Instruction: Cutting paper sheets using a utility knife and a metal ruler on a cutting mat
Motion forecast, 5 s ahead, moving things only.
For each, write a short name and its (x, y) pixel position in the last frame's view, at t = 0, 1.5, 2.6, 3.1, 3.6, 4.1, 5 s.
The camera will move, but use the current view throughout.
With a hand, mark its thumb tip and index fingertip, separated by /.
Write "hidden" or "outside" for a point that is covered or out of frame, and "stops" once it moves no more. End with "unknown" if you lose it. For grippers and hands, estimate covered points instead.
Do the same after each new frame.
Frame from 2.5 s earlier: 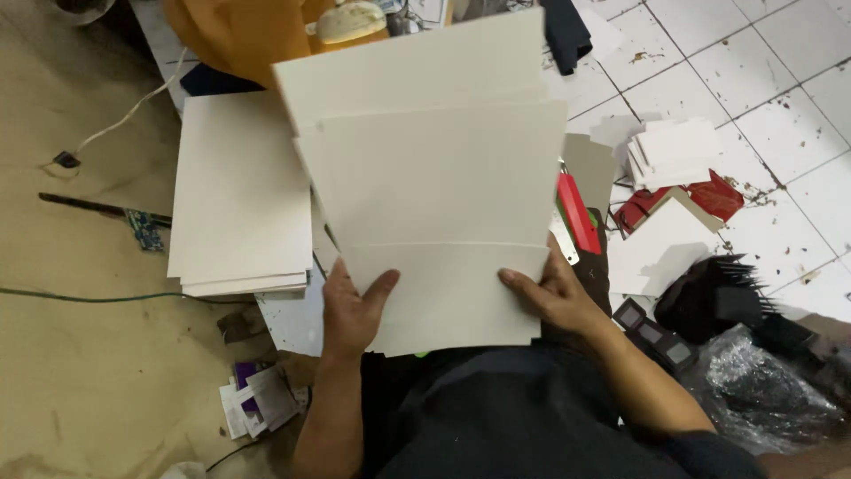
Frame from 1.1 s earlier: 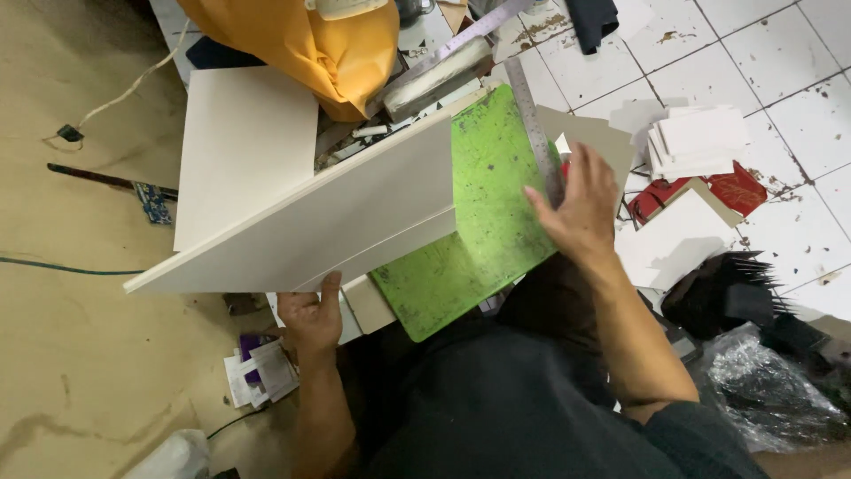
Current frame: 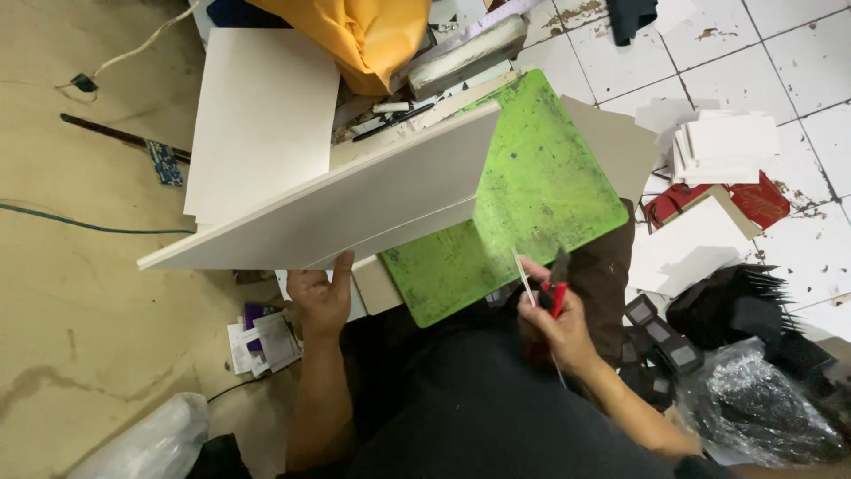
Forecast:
stack of white paper sheets: (352, 202) (393, 183) (491, 173) (470, 185) (468, 184) (472, 186) (456, 182)
red utility knife: (553, 299) (512, 228) (534, 303) (592, 272) (533, 219) (535, 221) (521, 151)
metal ruler: (535, 306) (496, 234) (532, 299) (572, 187) (499, 156) (499, 163) (491, 179)
left hand: (349, 256)/(317, 236) (358, 267)/(346, 260) (424, 198)/(429, 176) (412, 185)/(410, 169) (410, 181)/(393, 149) (412, 192)/(398, 158) (359, 236)/(340, 218)
right hand: (521, 306)/(523, 263) (489, 220)/(493, 231) (508, 276)/(513, 288) (561, 265)/(577, 245) (518, 221)/(538, 193) (520, 225)/(539, 199) (522, 172)/(529, 138)

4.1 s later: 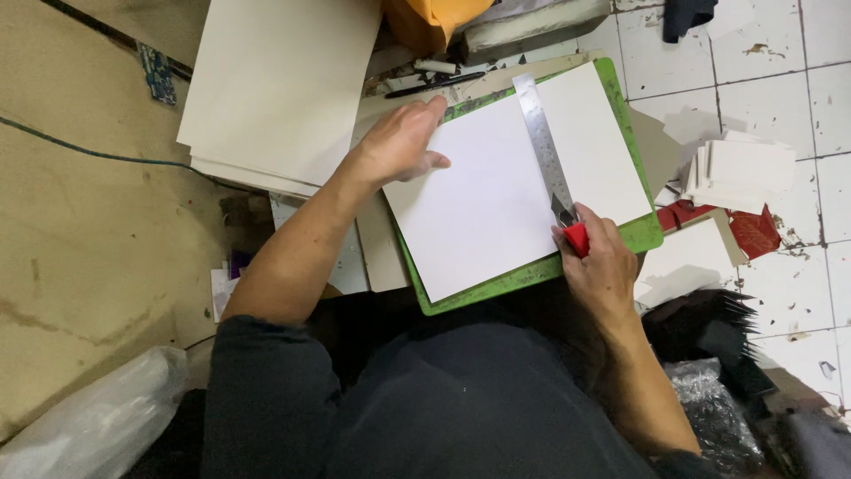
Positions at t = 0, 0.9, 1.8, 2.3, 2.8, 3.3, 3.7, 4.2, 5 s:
stack of white paper sheets: (512, 180) (499, 174) (498, 180) (498, 178) (488, 178) (488, 180) (493, 180) (501, 174) (505, 175)
red utility knife: (574, 234) (582, 155) (588, 167) stops
metal ruler: (547, 160) (541, 176) stops
left hand: (445, 172)/(436, 131) (381, 213)/(359, 186) (376, 214)/(362, 188) (373, 214)/(363, 191) (396, 291)/(383, 258) (397, 292)/(387, 259) (395, 290)/(387, 257) (391, 287)/(386, 255) (348, 211)/(341, 188)
right hand: (552, 231)/(578, 206) (571, 176)/(589, 141) (615, 172)/(617, 157) (618, 176)/(624, 151) (499, 252)/(499, 232) (495, 255)/(491, 237) (605, 183)/(609, 159) (623, 169)/(626, 148) (623, 120)/(621, 101)

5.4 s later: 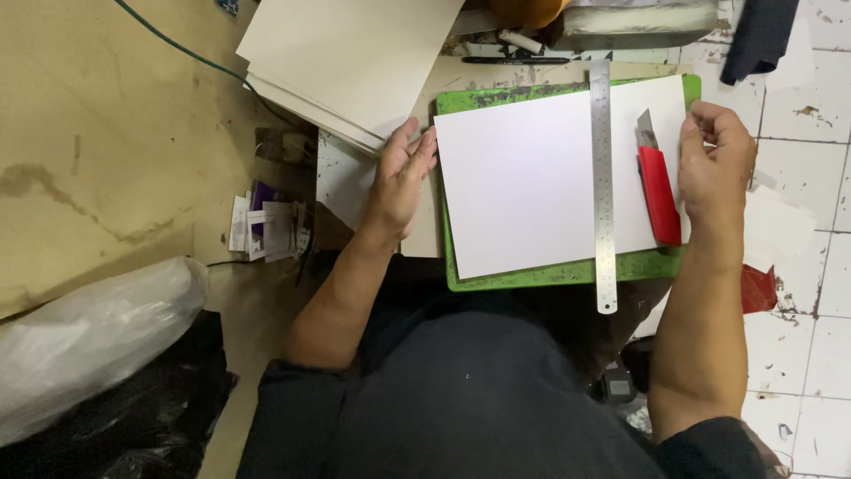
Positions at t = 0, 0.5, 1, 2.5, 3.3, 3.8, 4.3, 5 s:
stack of white paper sheets: (561, 176) (562, 168) (566, 174) (567, 170) (576, 170) stops
red utility knife: (657, 186) (657, 186) (657, 186) (659, 176) (567, 295) (537, 291) stops
metal ruler: (602, 185) (602, 185) (602, 185) (602, 185) (554, 173) (534, 184) stops
left hand: (429, 137)/(415, 119) (422, 134)/(412, 113) (494, 143)/(495, 94) (526, 197)/(525, 135) (526, 200)/(523, 119) stops
right hand: (692, 124)/(693, 106) (692, 128)/(699, 108) (519, 266)/(527, 241) (648, 189)/(679, 178) (551, 295)/(573, 258) (537, 300)/(551, 260) stops

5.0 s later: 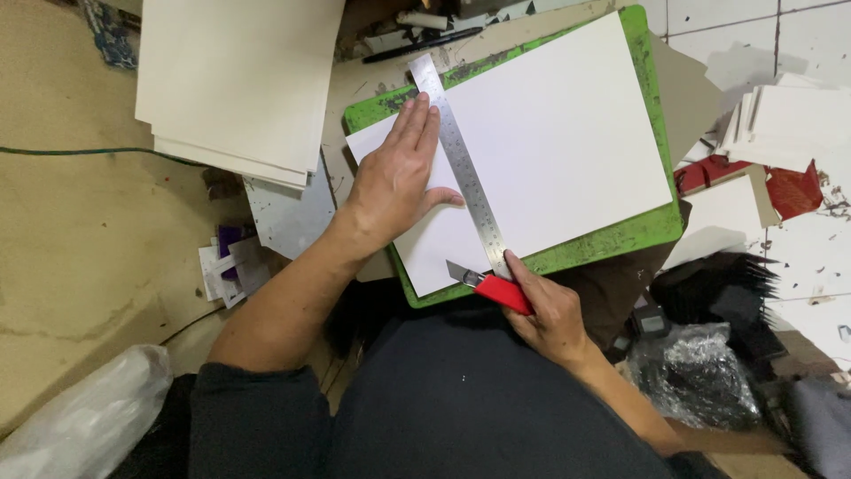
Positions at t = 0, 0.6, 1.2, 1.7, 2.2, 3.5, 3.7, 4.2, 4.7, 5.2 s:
red utility knife: (500, 290) (502, 297) (504, 295) (504, 295) (503, 295) (613, 67) outside outside (662, 22) (659, 39)
metal ruler: (465, 178) (469, 179) (467, 179) (468, 177) (468, 180) (471, 197) stops
left hand: (462, 207)/(436, 112) (465, 203)/(436, 108) (464, 203)/(433, 108) (463, 202)/(433, 106) (464, 204)/(436, 112) (481, 222)/(442, 130) (479, 232)/(443, 132) (481, 225)/(444, 125) stops
right hand: (501, 301)/(506, 257) (503, 309)/(516, 264) (508, 303)/(515, 263) (506, 303)/(514, 264) (508, 306)/(510, 268) (600, 82)/(617, 33) (596, 12)/outside (569, 2)/outside outside outside/(650, 4)

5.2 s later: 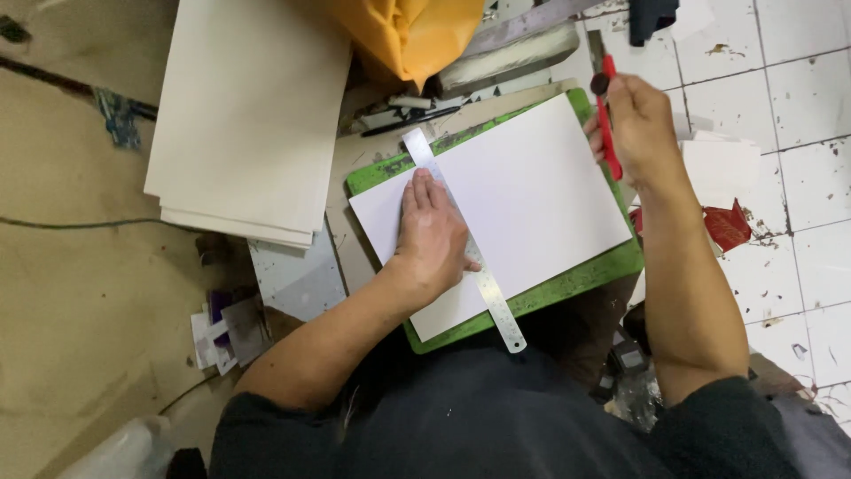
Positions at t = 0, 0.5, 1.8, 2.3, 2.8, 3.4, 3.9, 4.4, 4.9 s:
red utility knife: (606, 113) (460, 184) (539, 320) (467, 187) (462, 192) (543, 307) (451, 179) (524, 326) (480, 211)
left hand: (477, 265)/(438, 184) (474, 272)/(437, 188) (476, 267)/(439, 184) (472, 272)/(436, 187) (460, 246)/(442, 184) (479, 266)/(439, 183) (467, 261)/(437, 187) (476, 266)/(437, 183) (476, 269)/(437, 185)
right hand: (619, 83)/(594, 89) (476, 223)/(471, 178) (598, 374)/(544, 302) (488, 228)/(474, 183) (470, 251)/(467, 191) (587, 377)/(556, 308) (470, 228)/(455, 177) (549, 383)/(532, 330) (484, 263)/(489, 206)

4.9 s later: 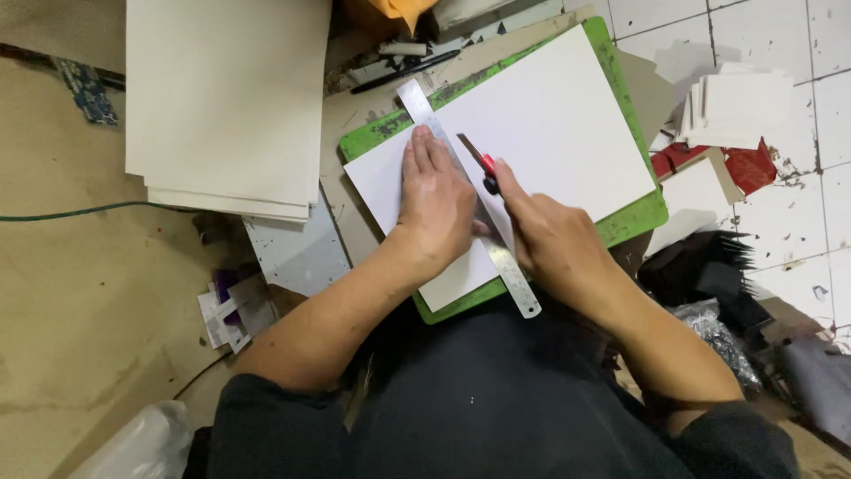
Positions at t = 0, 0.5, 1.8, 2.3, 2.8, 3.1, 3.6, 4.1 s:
red utility knife: (489, 168) (465, 155) (456, 138) (546, 299) (536, 178) (460, 140) (511, 243) (545, 215)
left hand: (486, 231)/(440, 142) (472, 222)/(440, 146) (469, 217)/(440, 145) (487, 228)/(441, 143) (482, 235)/(436, 149) (473, 225)/(436, 147) (486, 229)/(439, 142) (486, 231)/(438, 142)
right hand: (496, 226)/(499, 162) (482, 220)/(469, 155) (467, 217)/(461, 137) (580, 359)/(555, 300) (549, 225)/(539, 175) (468, 202)/(467, 137) (537, 300)/(517, 240) (566, 275)/(559, 213)

